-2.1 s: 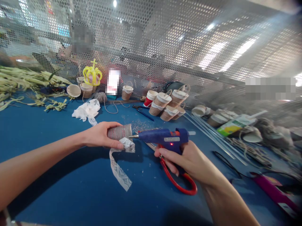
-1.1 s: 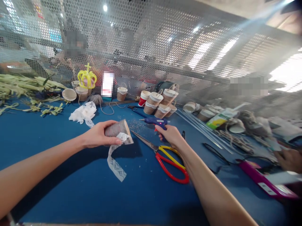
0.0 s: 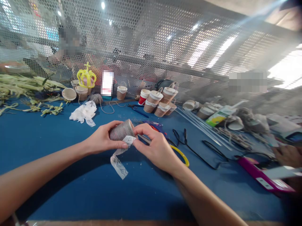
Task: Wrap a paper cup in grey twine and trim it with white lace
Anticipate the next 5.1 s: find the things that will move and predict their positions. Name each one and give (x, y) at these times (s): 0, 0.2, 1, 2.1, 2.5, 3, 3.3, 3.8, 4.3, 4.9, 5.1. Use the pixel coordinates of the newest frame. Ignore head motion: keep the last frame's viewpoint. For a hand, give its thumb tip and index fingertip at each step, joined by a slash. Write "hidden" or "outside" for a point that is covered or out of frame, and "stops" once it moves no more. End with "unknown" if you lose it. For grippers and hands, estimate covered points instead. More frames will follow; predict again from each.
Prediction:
paper cup wrapped in grey twine: (122, 132) (124, 132) (136, 132) (121, 153) (119, 162) (122, 148) (125, 141) (127, 145) (127, 149) (126, 151) (128, 153)
white lace strip: (118, 154) (121, 154) (131, 136) (123, 141) (122, 143) (132, 136) (130, 135) (135, 144) (135, 150) (135, 151) (136, 153)
left hand: (128, 144)/(126, 125) (129, 145)/(126, 124) (125, 138)/(123, 137) (120, 135)/(114, 137) (119, 135)/(113, 140) (127, 132)/(123, 128) (133, 154)/(129, 128) (132, 158)/(132, 135) (130, 163)/(134, 139) (129, 163)/(133, 143) (130, 168)/(135, 141)
right hand: (134, 139)/(132, 136) (136, 139)/(135, 137) (145, 135)/(145, 137) (134, 152)/(135, 151) (132, 156)/(135, 156) (135, 144)/(135, 145) (135, 138)/(134, 136) (146, 141)/(128, 134) (146, 138)/(128, 138) (150, 142)/(128, 143) (147, 135)/(129, 138)

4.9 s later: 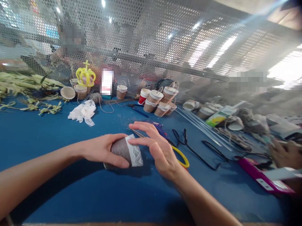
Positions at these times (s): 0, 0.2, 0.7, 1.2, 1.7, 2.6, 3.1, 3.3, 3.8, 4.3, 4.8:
paper cup wrapped in grey twine: (125, 153) (127, 154) (125, 141) (116, 148) (116, 149) (120, 148) (119, 144) (116, 140) (117, 135) stops
white lace strip: (134, 152) (135, 154) (132, 139) (123, 142) (124, 142) (117, 170) (120, 168) (119, 158) (117, 154) (114, 157) (113, 155)
blue hot glue gun: (159, 128) (159, 128) (159, 128) (159, 128) (159, 128) (159, 128) (159, 128) (159, 128) (157, 126) (161, 118) (157, 136)
left hand: (128, 164)/(133, 144) (129, 170)/(135, 142) (127, 154)/(129, 126) (123, 125)/(123, 129) (122, 127)/(117, 130) (122, 153)/(111, 154) (130, 151)/(126, 141) (126, 142)/(126, 135) (124, 143)/(124, 132) (123, 147)/(122, 132) (120, 145)/(120, 133)
right hand: (150, 143)/(128, 144) (148, 136)/(128, 139) (140, 135)/(135, 139) (128, 153)/(132, 156) (127, 152)/(132, 156) (131, 150)/(131, 153) (130, 149)/(130, 149) (132, 147)/(129, 136) (158, 124)/(158, 124) (154, 127)/(156, 130) (148, 144)/(154, 150)

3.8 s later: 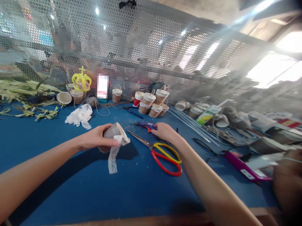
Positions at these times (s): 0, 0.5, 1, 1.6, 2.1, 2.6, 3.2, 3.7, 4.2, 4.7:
blue hot glue gun: (150, 126) (152, 118) (149, 134) (149, 134) (148, 132) (146, 132) (146, 131) (145, 133) (146, 133) (147, 130)
right hand: (151, 124)/(151, 124) (146, 126)/(148, 129) (141, 142)/(147, 147) (142, 142)/(153, 151) (140, 139)/(152, 150) (139, 140)/(148, 149) (138, 138)/(143, 145) (138, 139)/(142, 147) (138, 140)/(143, 148) (139, 136)/(142, 144)

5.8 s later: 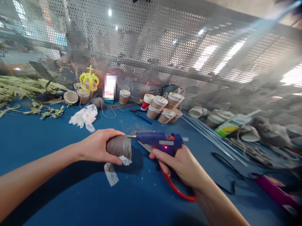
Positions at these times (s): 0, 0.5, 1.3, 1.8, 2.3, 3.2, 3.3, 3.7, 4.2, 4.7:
paper cup wrapped in grey twine: (119, 148) (117, 140) (120, 147) (116, 134) (116, 136) (122, 145) (125, 144) (137, 136) (138, 140) (124, 160)
white lace strip: (111, 170) (111, 166) (111, 169) (114, 160) (116, 158) (125, 166) (129, 165) (137, 149) (133, 150) (126, 147)
blue hot glue gun: (162, 141) (163, 147) (165, 141) (166, 129) (159, 134) (163, 143) stops
left hand: (121, 163)/(126, 136) (121, 155)/(123, 134) (123, 163)/(126, 134) (122, 146)/(120, 127) (121, 147)/(121, 132) (128, 159)/(125, 133) (125, 156)/(127, 133) (137, 165)/(128, 150) (125, 152)/(125, 144) (119, 138)/(114, 145)
right hand: (151, 147)/(151, 157) (151, 155)/(153, 166) (153, 147)/(153, 157) (161, 132)/(161, 138) (158, 135)/(159, 140) (134, 152)/(133, 151) (140, 149)/(138, 148) (152, 141)/(151, 142) (149, 146)/(150, 149) (136, 161)/(138, 162)

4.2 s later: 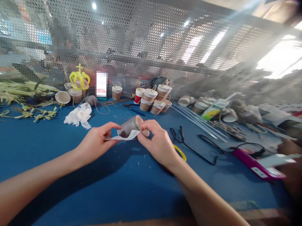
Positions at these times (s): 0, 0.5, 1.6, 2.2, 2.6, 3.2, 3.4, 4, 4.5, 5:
paper cup wrapped in grey twine: (131, 127) (120, 145) (118, 150) (113, 158) (110, 163) (116, 144) (119, 141) (119, 150) (119, 136) (118, 140)
white lace strip: (126, 137) (120, 134) (118, 141) (116, 148) (115, 154) (125, 136) (125, 135) (128, 150) (124, 134) (125, 133)
left hand: (120, 139)/(120, 133) (113, 127)/(110, 134) (113, 130)/(108, 135) (116, 136)/(109, 141) (117, 139)/(109, 144) (120, 139)/(118, 129) (123, 156)/(121, 126) (118, 166)/(122, 131) (120, 149)/(114, 119) (127, 143)/(118, 128)
right hand: (140, 132)/(141, 134) (130, 145)/(132, 145) (128, 151)/(130, 155) (125, 160)/(127, 163) (123, 165)/(126, 168) (128, 145)/(130, 146) (129, 139)/(128, 139) (136, 138)/(121, 140) (135, 128)/(128, 132) (128, 133)/(125, 135)

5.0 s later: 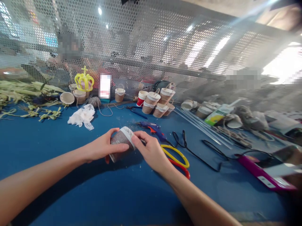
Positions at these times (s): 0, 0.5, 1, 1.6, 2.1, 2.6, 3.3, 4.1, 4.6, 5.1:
paper cup wrapped in grey twine: (121, 142) (123, 144) (122, 140) (120, 144) (119, 144) (114, 132) (116, 135) (112, 134) (113, 135) (114, 139)
white lace strip: (128, 135) (130, 139) (128, 138) (126, 139) (127, 155) (121, 138) (123, 144) (113, 146) (114, 147) (117, 150)
blue hot glue gun: (153, 129) (153, 129) (153, 129) (153, 129) (153, 129) (153, 129) (159, 118) (156, 139) (155, 137) (152, 134)
left hand: (130, 145)/(121, 130) (127, 156)/(120, 122) (128, 152)/(120, 120) (124, 140)/(119, 142) (124, 150)/(124, 133) (119, 130)/(119, 127) (120, 145)/(119, 130) (115, 143)/(115, 131) (117, 145)/(117, 133) (117, 150)/(119, 136)
right hand: (132, 136)/(128, 137) (130, 140)/(128, 142) (128, 145)/(128, 145) (127, 148)/(131, 150) (128, 147)/(130, 148) (159, 119)/(158, 120) (152, 127)/(155, 131) (145, 146)/(152, 152) (144, 145)/(150, 149) (143, 141)/(148, 149)

